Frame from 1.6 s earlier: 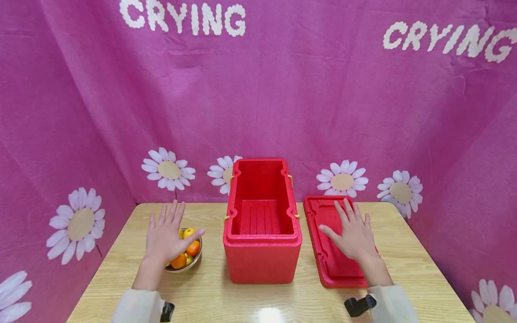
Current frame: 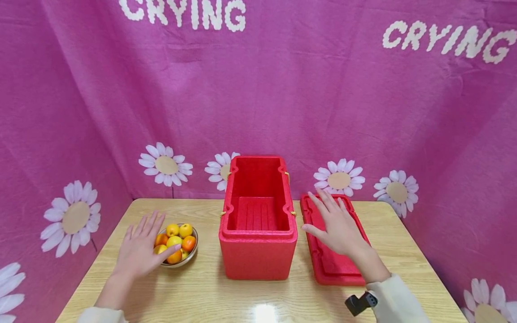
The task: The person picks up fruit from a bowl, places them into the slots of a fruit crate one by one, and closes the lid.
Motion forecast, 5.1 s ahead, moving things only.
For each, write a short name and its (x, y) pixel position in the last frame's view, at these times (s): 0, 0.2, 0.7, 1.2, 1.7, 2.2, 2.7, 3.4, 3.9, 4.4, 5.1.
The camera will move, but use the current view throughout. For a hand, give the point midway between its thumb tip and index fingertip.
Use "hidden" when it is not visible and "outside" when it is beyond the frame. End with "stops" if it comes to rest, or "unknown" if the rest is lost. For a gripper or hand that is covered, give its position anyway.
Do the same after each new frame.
left hand: (179, 226) (177, 227) (176, 230) (174, 232) (174, 234) (172, 234) (173, 234) (177, 241) (180, 246) (183, 249) (187, 250)
right hand: (307, 208) (301, 209) (289, 214) (286, 217) stops

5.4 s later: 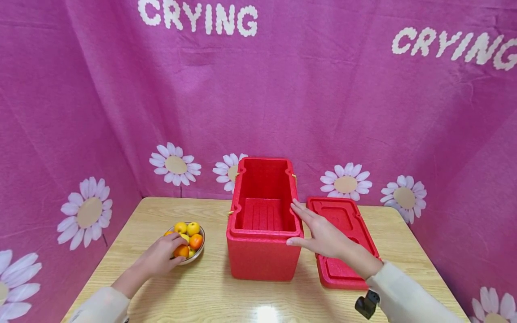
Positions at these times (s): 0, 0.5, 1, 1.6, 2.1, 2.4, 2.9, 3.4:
orange-red fruit: (182, 251) (182, 248) (188, 234) (201, 211) (213, 198) (222, 189) (242, 180) (262, 176)
left hand: (193, 247) (193, 245) (199, 229) (211, 205) (222, 193) (231, 184) (251, 176) (270, 173)

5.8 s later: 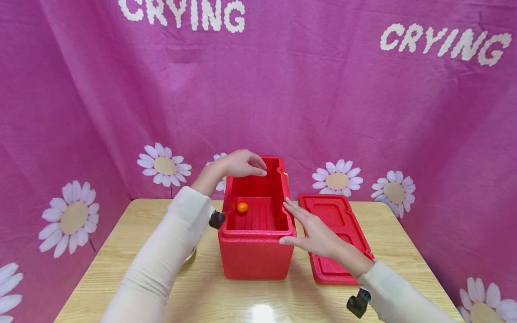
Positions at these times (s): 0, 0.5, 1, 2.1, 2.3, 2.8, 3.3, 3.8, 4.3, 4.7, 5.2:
yellow fruit: (159, 253) (159, 253) (159, 253) (159, 253) (159, 253) (159, 253) (161, 252) (169, 250) (175, 248) (183, 234) (191, 217)
left hand: (267, 172) (244, 183) (210, 206) (175, 243) (174, 244) (172, 245) (173, 245) (180, 244) (186, 241) (194, 229) (200, 212)

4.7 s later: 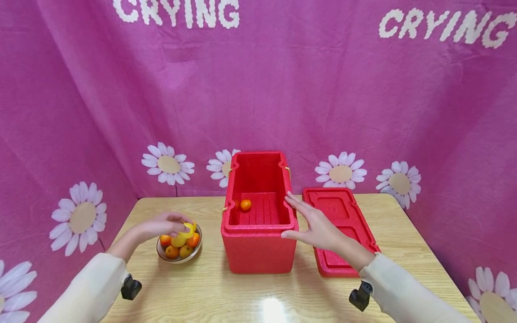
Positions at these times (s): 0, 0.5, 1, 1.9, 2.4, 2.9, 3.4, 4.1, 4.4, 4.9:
yellow fruit: (186, 230) (193, 213) (201, 199) (227, 184) (242, 180) (254, 177) (260, 178) (260, 178) (263, 179) (258, 198)
left hand: (197, 225) (202, 209) (209, 195) (235, 181) (251, 179) (264, 177) (268, 178) (269, 178) (271, 179) (273, 169)

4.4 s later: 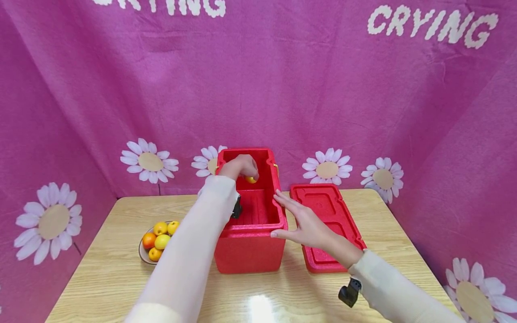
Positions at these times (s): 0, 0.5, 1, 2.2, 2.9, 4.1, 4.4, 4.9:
yellow fruit: (251, 178) (247, 198) stops
left hand: (259, 176) (261, 167) (261, 165) (205, 211) (185, 231) (173, 237) stops

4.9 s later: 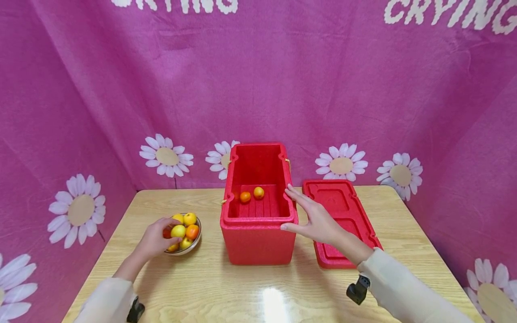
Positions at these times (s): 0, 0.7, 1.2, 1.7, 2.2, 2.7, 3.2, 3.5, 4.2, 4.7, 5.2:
yellow fruit with stem: (178, 231) (175, 231) (175, 235) (177, 226) (188, 218) (193, 209) (197, 196) (203, 192) (223, 178) (242, 172) (254, 174)
left hand: (188, 229) (186, 228) (186, 231) (189, 224) (197, 215) (203, 206) (207, 196) (213, 191) (231, 178) (249, 172) (261, 172)

